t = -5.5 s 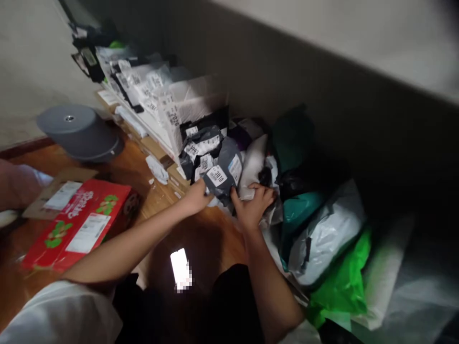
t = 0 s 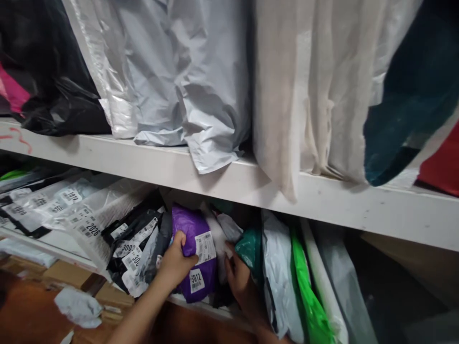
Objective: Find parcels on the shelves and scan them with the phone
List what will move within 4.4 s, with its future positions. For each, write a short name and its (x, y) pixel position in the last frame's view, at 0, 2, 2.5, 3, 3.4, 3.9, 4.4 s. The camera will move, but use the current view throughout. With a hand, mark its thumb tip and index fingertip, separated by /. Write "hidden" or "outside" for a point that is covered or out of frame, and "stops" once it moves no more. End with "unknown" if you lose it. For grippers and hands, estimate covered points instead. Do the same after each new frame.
purple parcel labeled 3012: (194, 253) (180, 238) stops
small white plastic parcel: (223, 239) (227, 251) (229, 256) (229, 259) (204, 236) (206, 250) (203, 264)
small black parcel: (224, 293) (210, 282) (214, 279) (217, 276) hidden hidden hidden
shiny teal parcel: (250, 250) (250, 250) (250, 250) (250, 250) (250, 250) (263, 246) (272, 249)
left hand: (191, 250)/(185, 241) (207, 253)/(214, 259) (206, 243)/(213, 238) (212, 236)/(214, 219) (231, 253)/(228, 257) (239, 274)/(246, 256) (225, 250)/(231, 257)
right hand: (226, 255)/(222, 243) (221, 286)/(219, 283) unknown

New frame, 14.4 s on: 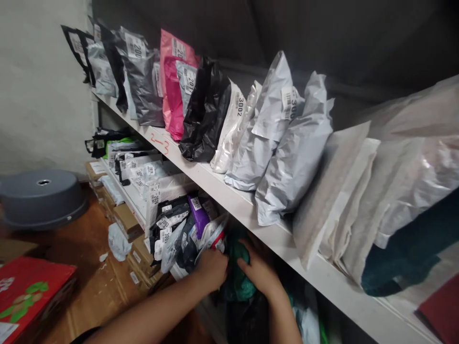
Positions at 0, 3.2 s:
left hand: (228, 263)/(226, 266) (144, 192)/(136, 187)
right hand: (243, 258)/(237, 240) (156, 214)/(166, 200)

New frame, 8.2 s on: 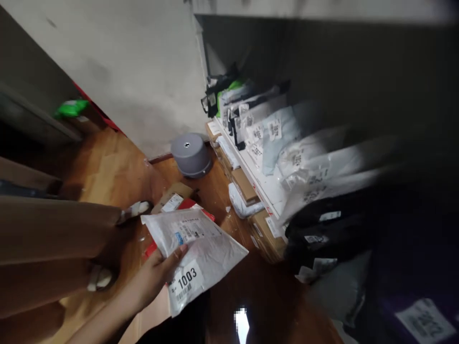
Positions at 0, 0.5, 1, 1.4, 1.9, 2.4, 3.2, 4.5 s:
smartphone: (242, 325) outside hidden hidden hidden hidden hidden hidden

